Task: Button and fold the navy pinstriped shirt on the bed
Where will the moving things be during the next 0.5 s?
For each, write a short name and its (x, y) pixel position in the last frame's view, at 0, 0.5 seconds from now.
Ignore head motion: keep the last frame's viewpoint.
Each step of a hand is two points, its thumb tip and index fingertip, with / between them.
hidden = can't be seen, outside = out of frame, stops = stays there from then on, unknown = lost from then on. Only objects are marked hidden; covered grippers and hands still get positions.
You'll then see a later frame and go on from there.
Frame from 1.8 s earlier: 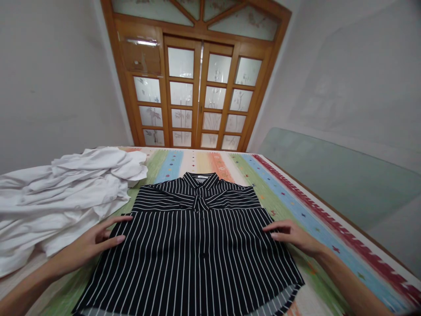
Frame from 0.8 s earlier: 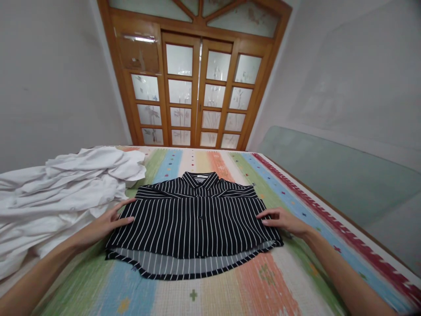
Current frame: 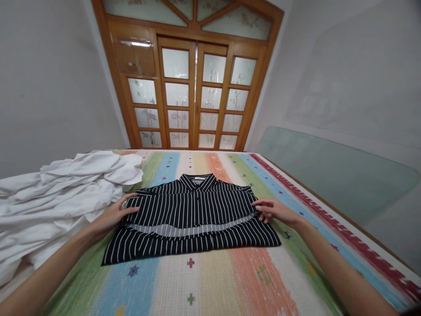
left hand: (140, 206)/(139, 195) (143, 192)/(140, 186)
right hand: (255, 208)/(251, 206) (250, 194)/(250, 191)

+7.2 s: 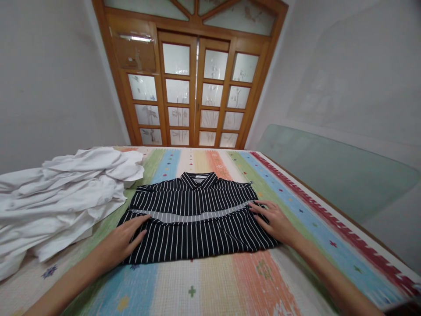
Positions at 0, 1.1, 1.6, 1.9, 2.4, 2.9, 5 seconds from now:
left hand: (144, 232)/(151, 215) (159, 193)/(157, 174) (161, 186)/(164, 174) (167, 174)/(168, 169) (169, 184)/(170, 174) (171, 172)/(172, 172) unknown
right hand: (255, 216)/(246, 206) (237, 186)/(238, 173) (231, 186)/(228, 175) (227, 176)/(228, 180) (231, 178)/(229, 176) (234, 177)/(231, 177) (275, 226)/(271, 213)

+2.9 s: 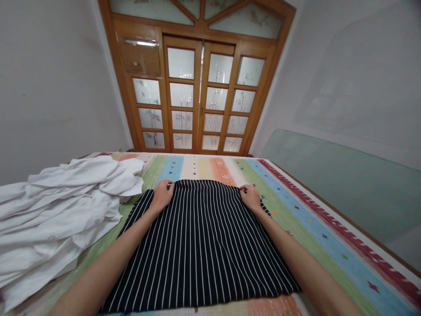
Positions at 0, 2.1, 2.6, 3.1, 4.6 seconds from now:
navy pinstriped shirt: (201, 241) (199, 249) (198, 248) (200, 252) (201, 251)
right hand: (242, 191)/(239, 190) (301, 265)/(291, 242) (296, 262)/(291, 251) (300, 267)/(292, 258) (203, 209)/(204, 200)

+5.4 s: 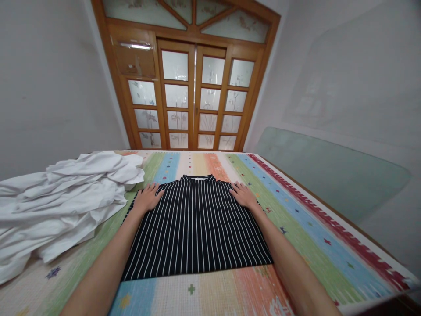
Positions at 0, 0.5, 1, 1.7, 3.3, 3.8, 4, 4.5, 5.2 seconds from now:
navy pinstriped shirt: (195, 226) (195, 226) (195, 226) (194, 226) (185, 220) stops
left hand: (163, 191)/(159, 185) (159, 191)/(154, 186) (191, 204)/(188, 195) (221, 238)/(215, 217) (160, 188)/(151, 184) (161, 190)/(161, 187) (160, 194)/(160, 187) (161, 194)/(161, 189) (161, 195)/(160, 191)
right hand: (230, 190)/(231, 184) (232, 190)/(233, 184) (227, 185)/(228, 178) (190, 187)/(195, 178) (229, 190)/(231, 181) (222, 193)/(220, 188) (221, 193)/(220, 187) (219, 196)/(217, 188) (215, 198)/(214, 188)

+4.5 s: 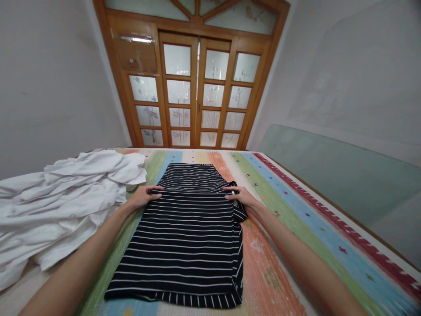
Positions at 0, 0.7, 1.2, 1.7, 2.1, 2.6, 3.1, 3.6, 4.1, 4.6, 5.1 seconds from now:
navy pinstriped shirt: (188, 223) (188, 224) (188, 226) (188, 231) (190, 214) (190, 235) (194, 236) (196, 237) (197, 233) (191, 230) (196, 222)
left hand: (164, 196)/(164, 190) (163, 197)/(162, 192) (159, 195)/(160, 194) (155, 189)/(154, 191) (129, 161)/(133, 162) (163, 194)/(160, 191) (179, 195)/(178, 189) (195, 215)/(195, 198) (194, 205)/(197, 195) (186, 204)/(189, 194) (167, 226)/(166, 210)
right hand: (224, 198)/(222, 189) (221, 200)/(219, 189) (223, 197)/(221, 192) (231, 192)/(226, 191) (256, 168)/(252, 167) (230, 200)/(224, 194) (226, 193)/(223, 187) (214, 216)/(214, 199) (183, 293)/(181, 244) (209, 280)/(196, 242) (248, 213)/(247, 203)

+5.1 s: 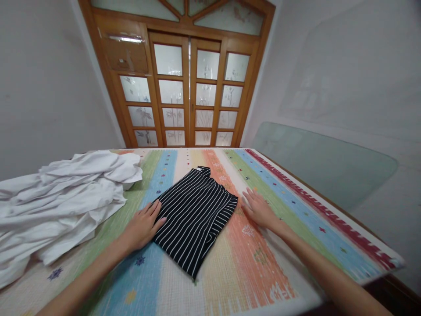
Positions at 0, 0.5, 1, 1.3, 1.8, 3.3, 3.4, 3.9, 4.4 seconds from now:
navy pinstriped shirt: (193, 215) (206, 225) (212, 224) (223, 212) (234, 199) hidden (254, 177) (253, 177) (260, 175)
left hand: (165, 219)/(163, 205) (188, 252)/(191, 236) (199, 257)/(201, 227) (211, 244)/(213, 217) (205, 225)/(203, 208) stops
right hand: (240, 203)/(239, 195) (214, 223)/(214, 205) (218, 226)/(217, 206) (228, 206)/(231, 191) (217, 195)/(223, 187) unknown

